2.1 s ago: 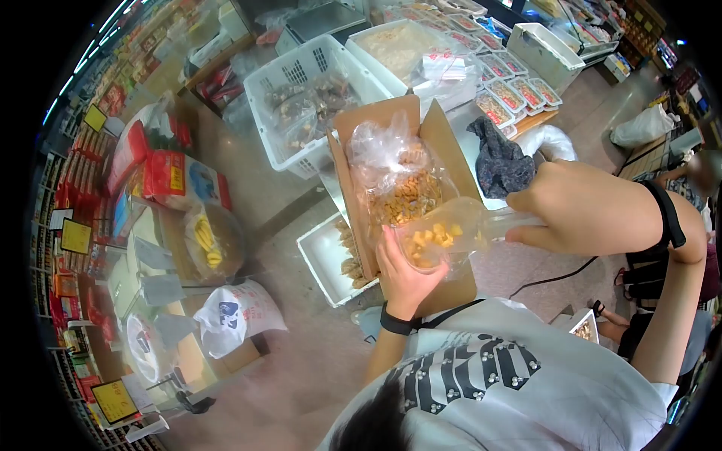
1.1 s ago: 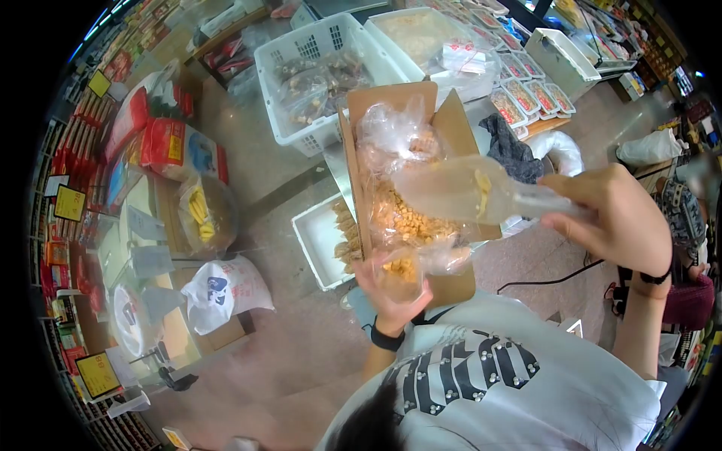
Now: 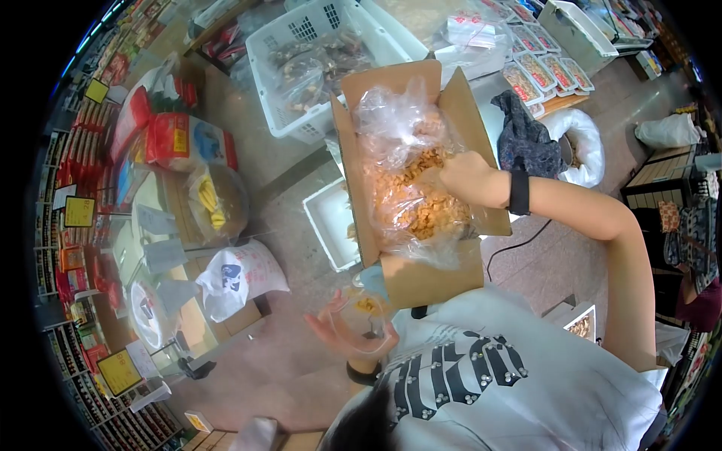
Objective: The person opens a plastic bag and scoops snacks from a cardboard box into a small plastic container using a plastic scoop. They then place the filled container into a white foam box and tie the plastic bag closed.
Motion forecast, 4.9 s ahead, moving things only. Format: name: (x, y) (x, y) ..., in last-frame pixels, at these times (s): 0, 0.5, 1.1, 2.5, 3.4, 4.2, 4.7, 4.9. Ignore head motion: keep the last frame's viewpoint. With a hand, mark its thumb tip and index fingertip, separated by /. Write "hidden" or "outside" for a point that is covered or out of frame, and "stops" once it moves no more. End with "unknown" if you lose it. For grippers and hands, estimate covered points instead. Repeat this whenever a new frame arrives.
clear plastic scoop: (426, 179) (419, 202) (414, 224) (423, 227) (472, 262) (468, 212) (434, 218) (433, 214)
small clear plastic container: (361, 316) (362, 315) (358, 317) (381, 311) (422, 264) (399, 266) (392, 275) (389, 274)
left hand: (384, 322)/(302, 316) (385, 321)/(302, 310) (386, 320)/(300, 306) (415, 316)/(325, 294) (435, 274)/(373, 233) (421, 273)/(352, 244) (412, 285)/(344, 255) (413, 283)/(341, 257)
right hand: (455, 185)/(452, 184) (448, 219)/(449, 218) (439, 246)/(452, 243) (460, 250)/(458, 260) (547, 270)/(547, 249) (543, 244)/(549, 213) (473, 226)/(473, 221) (472, 224)/(471, 219)

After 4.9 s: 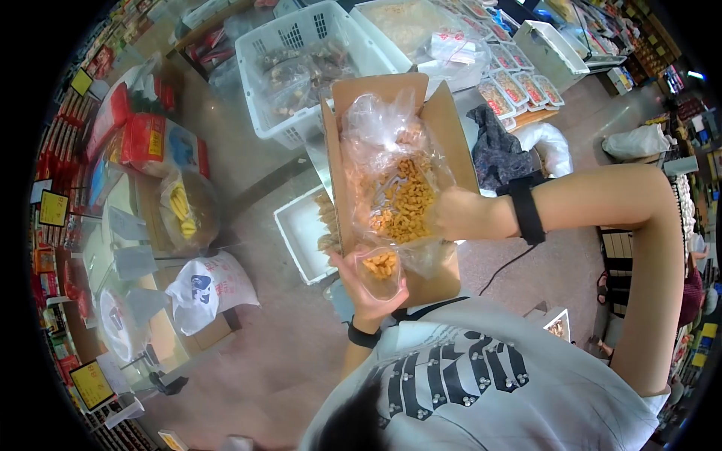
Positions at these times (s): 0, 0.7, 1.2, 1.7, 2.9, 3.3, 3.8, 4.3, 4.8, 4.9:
clear plastic scoop: (419, 214) (421, 219) (393, 172) (403, 212) (405, 221) (407, 222) (416, 217) (418, 211) (401, 223) (401, 223)
small clear plastic container: (379, 271) (373, 273) (374, 276) (376, 272) (381, 272) (391, 271) (403, 266) stops
left hand: (401, 281)/(332, 253) (398, 279)/(324, 257) (396, 283)/(326, 260) (394, 287)/(331, 253) (402, 287)/(338, 252) (411, 286)/(352, 249) (424, 280)/(368, 242) (427, 274)/(370, 239) (421, 274)/(364, 245) (422, 274)/(364, 245)
right hand: (456, 223)/(454, 218) (461, 229)/(463, 218) (428, 198)/(429, 199) (435, 237)/(436, 240) (435, 243)/(437, 243) (429, 243)/(441, 238) (416, 251)/(425, 249) (419, 247)/(424, 243) (421, 246)/(429, 250) (426, 244)/(428, 251)

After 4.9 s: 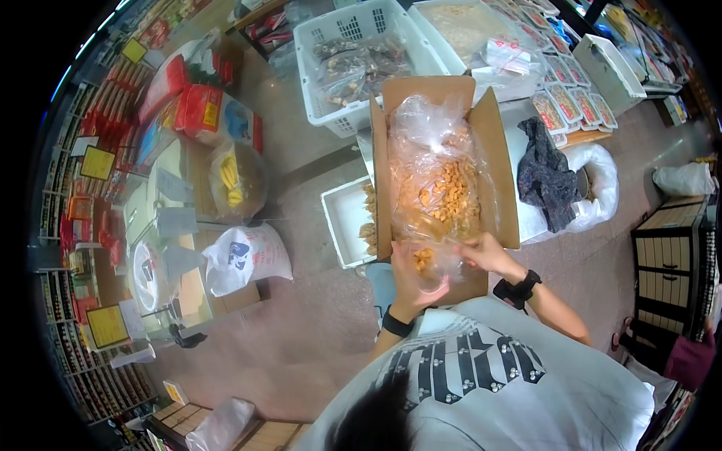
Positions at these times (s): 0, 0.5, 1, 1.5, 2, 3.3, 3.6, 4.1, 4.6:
clear plastic scoop: (435, 224) (437, 219) (488, 226) (472, 247) (483, 231) (443, 220) (452, 224) stops
small clear plastic container: (426, 265) (429, 265) (434, 252) (436, 250) (427, 250) (418, 260) (418, 259) (419, 256) (427, 260)
left hand: (445, 276)/(392, 240) (445, 276)/(394, 241) (451, 264)/(396, 224) (454, 264)/(395, 220) (445, 262)/(385, 221) (436, 276)/(379, 234) (439, 274)/(379, 234) (442, 271)/(386, 234) (444, 274)/(391, 235)
right hand: (455, 248)/(457, 255) (480, 250)/(470, 255) (549, 255)/(539, 253) (524, 267)/(546, 257) (540, 261)/(554, 255) (473, 244)/(473, 244) (470, 248)/(477, 246) (444, 254)/(453, 250) (442, 248)/(452, 248)

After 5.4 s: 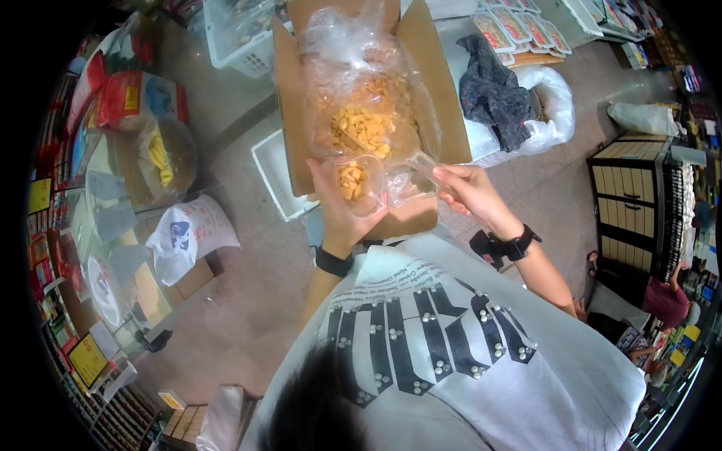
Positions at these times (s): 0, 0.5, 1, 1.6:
clear plastic scoop: (375, 136) (431, 147) (390, 148) (398, 150)
small clear plastic container: (358, 185) (361, 172) (363, 167) (356, 168)
left hand: (382, 196)/(308, 156) (383, 183)/(305, 137) stops
right hand: (437, 169)/(426, 175) (523, 161)/(507, 155) (469, 142)/(480, 130) (493, 171)/(475, 125)

